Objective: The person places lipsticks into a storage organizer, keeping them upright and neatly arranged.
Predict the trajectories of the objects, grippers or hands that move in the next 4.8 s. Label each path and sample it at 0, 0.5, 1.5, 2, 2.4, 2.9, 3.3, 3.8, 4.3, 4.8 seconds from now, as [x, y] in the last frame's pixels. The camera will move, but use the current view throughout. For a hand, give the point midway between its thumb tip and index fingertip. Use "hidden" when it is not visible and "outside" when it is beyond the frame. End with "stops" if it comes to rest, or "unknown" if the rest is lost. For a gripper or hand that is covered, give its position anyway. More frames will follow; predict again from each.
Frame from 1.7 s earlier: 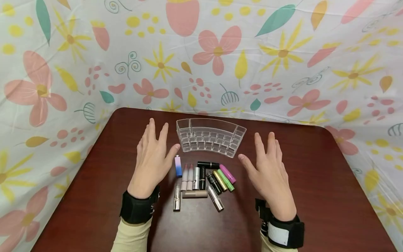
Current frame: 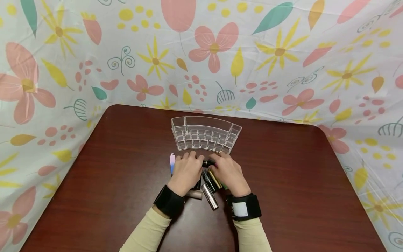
black lipstick with gold band: [208, 163] [208, 162] [207, 151] [204, 147] [207, 145] [207, 155] [207, 156] [205, 158] [206, 155] [190, 137]
left hand: [208, 163] [209, 160] [206, 151] [205, 144] [216, 150] [215, 150] [217, 152] [216, 153] [217, 155] [192, 129]
right hand: [216, 163] [216, 161] [221, 152] [220, 151] [219, 151] [218, 145] [218, 144] [215, 147] [216, 147] [199, 129]

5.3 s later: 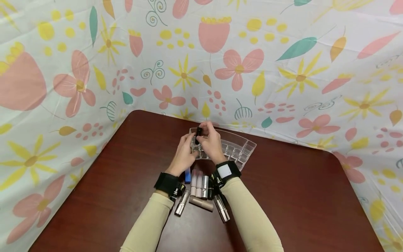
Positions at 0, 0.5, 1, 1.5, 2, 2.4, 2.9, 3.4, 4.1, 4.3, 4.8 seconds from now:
blue and pink gradient lipstick: [188, 174] [188, 174] [188, 174] [188, 174] [188, 174] [188, 174] [188, 174] [188, 174] [195, 162] [198, 158] [203, 150]
left hand: [200, 141] [199, 141] [200, 142] [202, 136] [216, 145] [208, 148] [203, 152] [193, 166] [192, 174] [192, 174] [205, 151]
right hand: [204, 131] [204, 137] [205, 138] [221, 137] [247, 156] [241, 157] [231, 156] [198, 154] [194, 167] [194, 168] [212, 151]

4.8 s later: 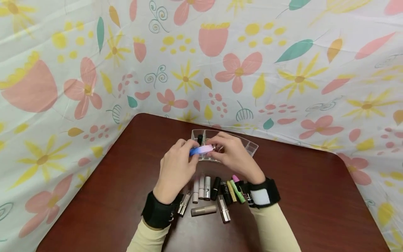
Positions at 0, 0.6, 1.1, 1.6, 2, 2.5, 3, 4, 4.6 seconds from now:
blue and pink gradient lipstick: [202, 150] [233, 159] [234, 159] [234, 159] [234, 160] [233, 160] [233, 160] [235, 159] [221, 165]
left hand: [205, 151] [232, 157] [234, 160] [233, 161] [232, 162] [231, 161] [230, 161] [241, 164] [234, 162]
right hand: [212, 151] [249, 165] [248, 165] [250, 164] [248, 164] [247, 165] [246, 165] [250, 151] [228, 156]

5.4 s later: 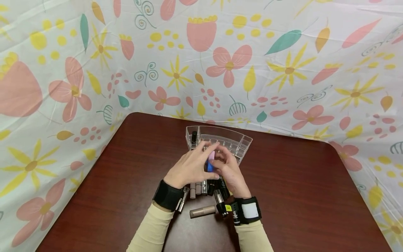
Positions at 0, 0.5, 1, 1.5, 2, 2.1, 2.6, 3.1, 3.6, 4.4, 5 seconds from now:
blue and pink gradient lipstick: [211, 161] [205, 160] [198, 134] stops
black lipstick with gold band and lettering: [211, 187] [211, 187] [211, 187] [211, 187] [211, 187] [211, 187] [211, 187] [211, 187] [211, 187] [213, 179] [214, 174]
left hand: [224, 158] [198, 142] [199, 142] [198, 142] [198, 141] [198, 142] [198, 143] [212, 160] [212, 169] [217, 185] [220, 180]
right hand: [218, 153] [214, 152] [208, 129] [206, 134] [206, 134] [207, 134] [224, 140] [231, 157] [230, 162] [228, 168] [219, 171]

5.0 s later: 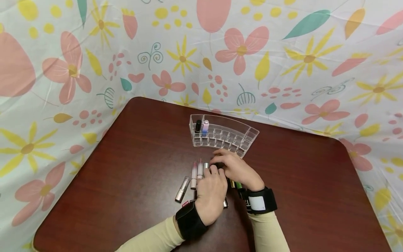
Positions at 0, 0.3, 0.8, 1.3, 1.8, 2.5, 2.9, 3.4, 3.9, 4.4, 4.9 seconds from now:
black lipstick with gold band and lettering: [218, 167] [218, 167] [215, 166] [221, 159] [237, 148] [232, 138] [228, 137] [228, 139] [227, 140] stops
left hand: [224, 174] [222, 172] [219, 168] [220, 161] [235, 147] [228, 136] [226, 134] [227, 135] [228, 136] [226, 138] [231, 146]
right hand: [223, 164] [219, 166] [216, 166] [231, 156] [251, 150] [248, 140] [241, 140] [241, 141] [238, 142] [237, 143] [242, 138]

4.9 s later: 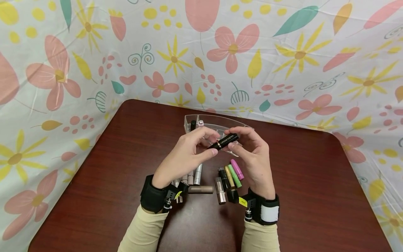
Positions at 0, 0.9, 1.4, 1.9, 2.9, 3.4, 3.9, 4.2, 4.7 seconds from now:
black lipstick with gold band and lettering: [223, 142] [216, 143] [212, 147] [212, 148] [213, 121] [209, 126] stops
left hand: [225, 146] [224, 144] [224, 147] [224, 148] [206, 151] stops
right hand: [236, 137] [226, 133] [220, 138] [219, 139] [217, 116] [213, 123] [213, 126] [214, 125] [221, 129]

